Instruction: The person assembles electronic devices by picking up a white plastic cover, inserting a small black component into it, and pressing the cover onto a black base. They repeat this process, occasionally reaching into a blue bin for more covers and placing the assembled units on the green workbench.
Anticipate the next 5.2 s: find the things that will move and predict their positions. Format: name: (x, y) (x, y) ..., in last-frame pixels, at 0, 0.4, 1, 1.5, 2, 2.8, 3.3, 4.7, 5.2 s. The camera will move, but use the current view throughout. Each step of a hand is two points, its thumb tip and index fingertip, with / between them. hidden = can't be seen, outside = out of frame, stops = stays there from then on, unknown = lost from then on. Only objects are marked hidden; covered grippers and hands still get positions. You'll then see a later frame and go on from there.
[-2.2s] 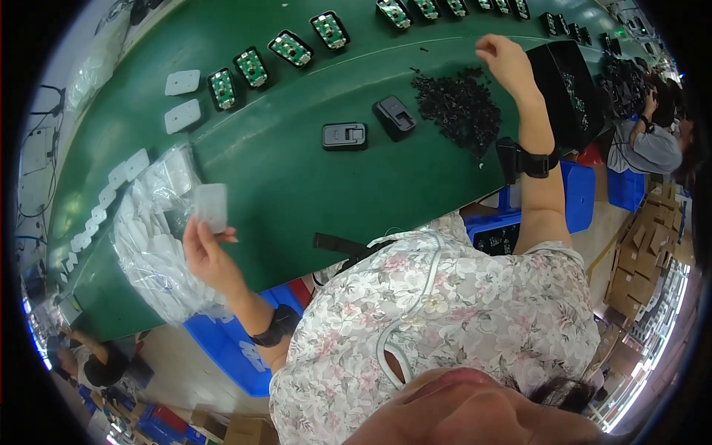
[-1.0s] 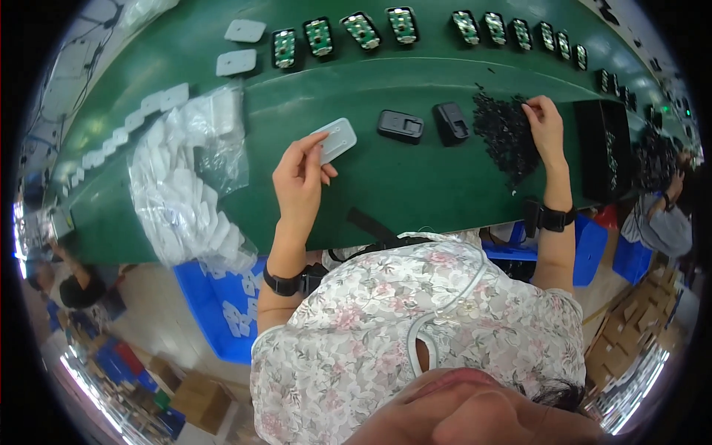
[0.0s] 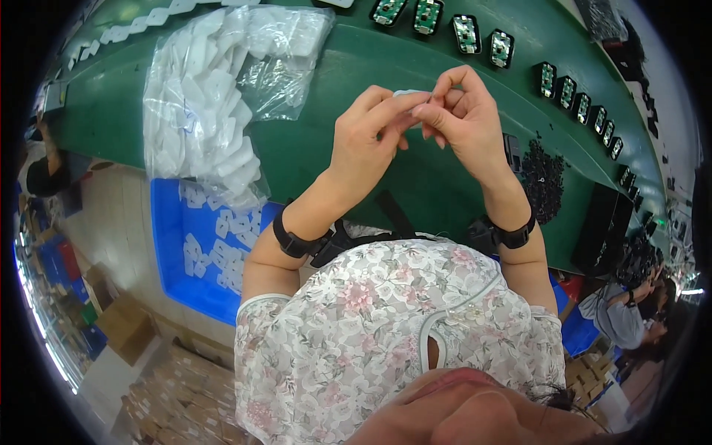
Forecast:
white plastic cover: (409, 96) (396, 106) (403, 101) (403, 106) (385, 103) (380, 97) (380, 98) (357, 112) (364, 131)
small black component: hidden (403, 105) (401, 107) (393, 108) (383, 109) (382, 103) (381, 107) hidden hidden
black base with circuit board: (427, 14) (427, 14) (427, 14) (427, 14) (427, 14) (427, 14) (427, 14) (425, 38) (383, 100)
left hand: (402, 113)/(420, 98) (395, 108)/(402, 101) (393, 117)/(396, 112) (398, 123)/(395, 114) (378, 113)/(377, 116) (373, 107)/(377, 104) (373, 108)/(375, 107) (366, 135)/(347, 97) (344, 121)/(356, 88)
right hand: (418, 102)/(435, 91) (412, 112)/(416, 104) (413, 116)/(416, 109) (408, 112)/(408, 110) (410, 105)/(420, 85) (389, 116)/(399, 98) (388, 115)/(396, 100) (410, 29)/(414, 7) (396, 112)/(383, 87)

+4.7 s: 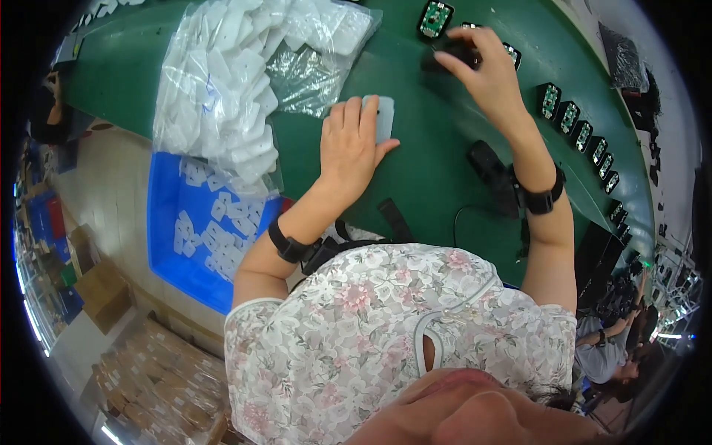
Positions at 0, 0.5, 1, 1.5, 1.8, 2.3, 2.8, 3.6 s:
white plastic cover: (380, 118) (388, 134) (404, 103) (429, 57) outside outside stops
black base with circuit board: (451, 58) (396, 117) (392, 126) (406, 48) hidden hidden hidden hidden
black base with circuit board: (435, 19) (435, 19) (435, 19) (435, 19) (435, 19) (435, 19) (435, 19) (422, 13)
black base with circuit board: (511, 55) (511, 55) (511, 55) (511, 55) (511, 55) (511, 55) (493, 66) hidden
left hand: (379, 141)/(368, 101) (360, 124)/(379, 95) (368, 138)/(390, 113) (405, 77)/(399, 61) (212, 148)/(180, 125) (396, 47)/(375, 9) (418, 38)/(418, 10) (390, 13)/outside
right hand: (440, 48)/(448, 28) (412, 124)/(404, 98) (409, 134)/(400, 108) (427, 49)/(429, 20) outside outside (466, 53)/(463, 36) (429, 48)/(430, 11)

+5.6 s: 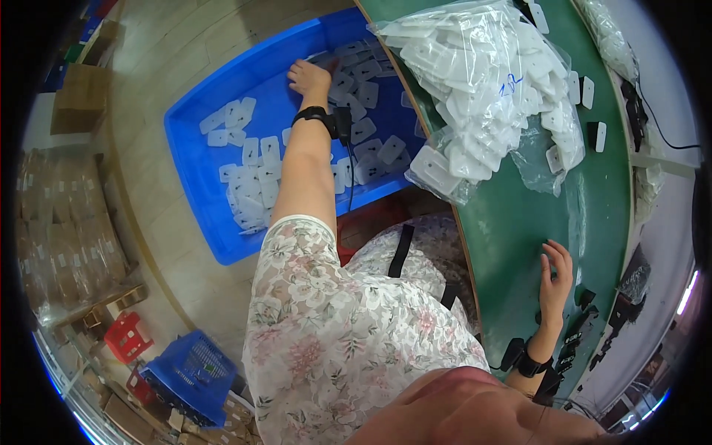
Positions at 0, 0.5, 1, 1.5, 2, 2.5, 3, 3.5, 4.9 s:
black charger base: (542, 306) (542, 306) (542, 306) (542, 306) (542, 306) (542, 306) (542, 306) (557, 300) (559, 283)
white plastic cover: hidden hidden hidden hidden hidden hidden hidden (504, 208) (507, 229)
left hand: (335, 58)/(292, 60) (383, 104)/(350, 83) (395, 137)/(379, 110) (358, 143)/(342, 123) (361, 175)/(349, 152) (342, 156)/(331, 148) (301, 120)/(289, 116) (499, 205)/(499, 186) (490, 234)/(519, 217)
right hand: (545, 255)/(546, 245) (543, 250)/(545, 243) (541, 246)/(545, 240) (542, 244)/(544, 238) (535, 248)/(539, 241) (537, 262)/(539, 257) (559, 289)/(570, 283) (518, 276)/(536, 268) (513, 269)/(530, 257)

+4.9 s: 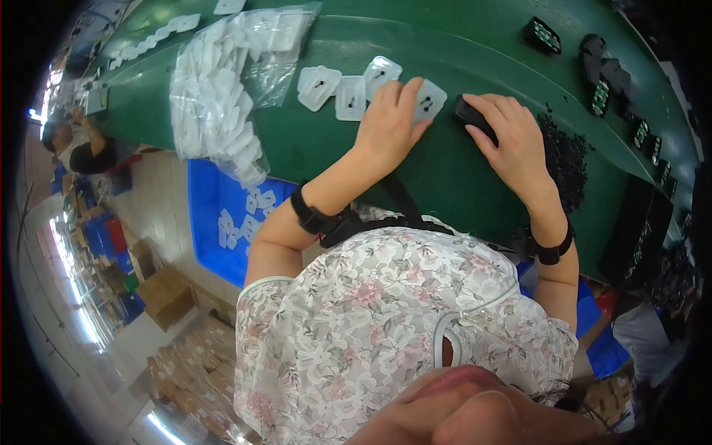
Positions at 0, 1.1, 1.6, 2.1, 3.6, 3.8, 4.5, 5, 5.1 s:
black charger base: (474, 116) (513, 105) (526, 100) (537, 61) (451, 104) (459, 73) hidden hidden hidden
white plastic cover: (427, 100) (440, 83) (439, 102) (454, 113) hidden (463, 94) outside hidden hidden
black base with circuit board: (543, 36) (543, 36) (543, 36) (543, 36) (543, 36) (543, 36) (543, 36) (514, 61) (512, 67)
left hand: (423, 120)/(417, 79) (431, 113)/(437, 68) (415, 84)/(461, 83) (424, 81)/(439, 65) (427, 121)/(448, 94) (447, 96)/(441, 74) outside (397, 20)/(373, 0) (406, 90)/(379, 58)
right hand: (476, 126)/(473, 98) (514, 118)/(524, 85) (524, 112)/(540, 83) (553, 71)/(559, 43) (463, 114)/(460, 97) (479, 83)/(474, 60) (532, 41)/(548, 11) (517, 60)/(521, 34) (515, 76)/(518, 50)

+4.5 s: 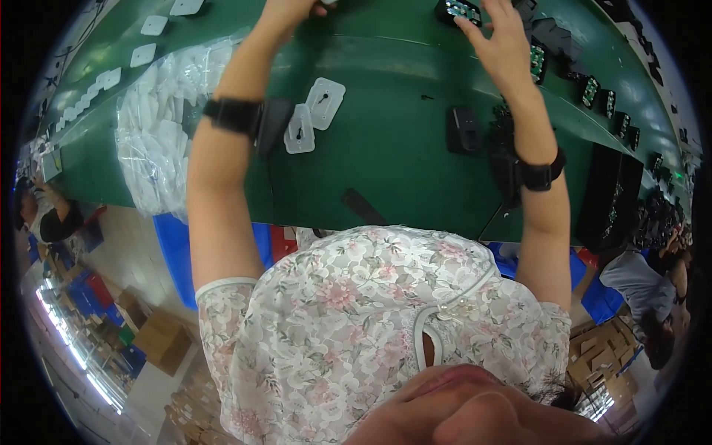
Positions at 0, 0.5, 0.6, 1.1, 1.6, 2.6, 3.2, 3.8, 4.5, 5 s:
white plastic cover: (328, 2) hidden hidden hidden hidden hidden outside outside outside outside
white plastic cover: (324, 102) (324, 102) (324, 102) (383, 90) (374, 75) (354, 39) outside (380, 0) outside outside
black base with circuit board: (458, 12) (449, 44) (449, 50) (436, 44) (384, 82) hidden hidden hidden hidden hidden
left hand: outside (323, 27)/(296, 12) (344, 97)/(310, 71) (374, 91)/(390, 64) (338, 93)/(369, 64) (357, 48)/(370, 44) (352, 17)/(339, 5) outside outside (320, 146)/(296, 131)
right hand: (466, 19)/outside (453, 42)/(453, 15) (452, 58)/(453, 31) (445, 57)/(447, 30) (401, 92)/(390, 66) (376, 36)/(373, 17) outside (372, 1)/outside outside (537, 40)/(538, 32)

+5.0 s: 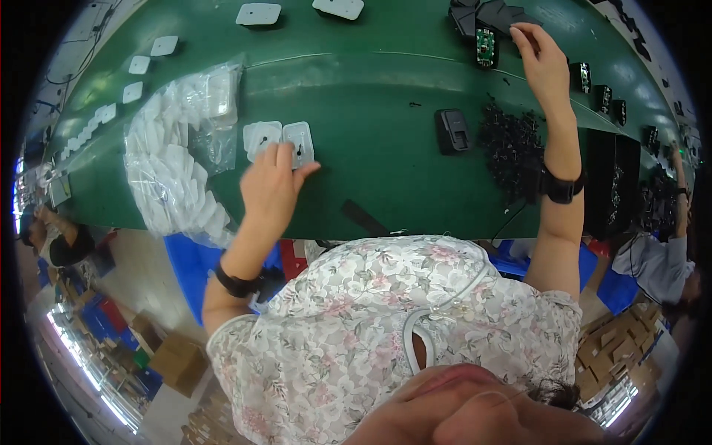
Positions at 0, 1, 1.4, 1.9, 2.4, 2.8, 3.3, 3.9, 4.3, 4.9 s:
white plastic cover: (298, 144) (333, 126) (339, 123) (364, 101) (369, 107) (372, 88) (376, 62) (381, 31) (390, 6) (366, 12)
white plastic cover: (264, 140) (264, 140) (264, 140) (264, 140) (264, 140) (264, 140) (264, 140) (264, 140) (270, 140) (355, 117)
black base with circuit board: (486, 47) (419, 34) (418, 39) (435, 60) (348, 100) (347, 109) (357, 91) (343, 20) hidden hidden
black base with circuit board: hidden hidden hidden hidden (456, 37) (456, 37) (456, 37) (456, 37) (456, 37) (440, 33)
left hand: (315, 161)/(291, 147) (320, 131)/(345, 95) (334, 132)/(334, 91) (355, 117)/(355, 82) (334, 108)/(346, 78) (342, 127)/(356, 97) (361, 106)/(349, 80) (360, 94)/(356, 73) (284, 155)/(258, 132) (348, 133)/(344, 98)
right hand: (513, 32)/(514, 24) (442, 32)/(422, 18) (437, 37)/(425, 18) (455, 57)/(433, 38) (385, 92)/(365, 76) (386, 105)/(365, 91) (381, 79)/(373, 55) (387, 24)/(373, 4) outside (457, 42)/(442, 24)

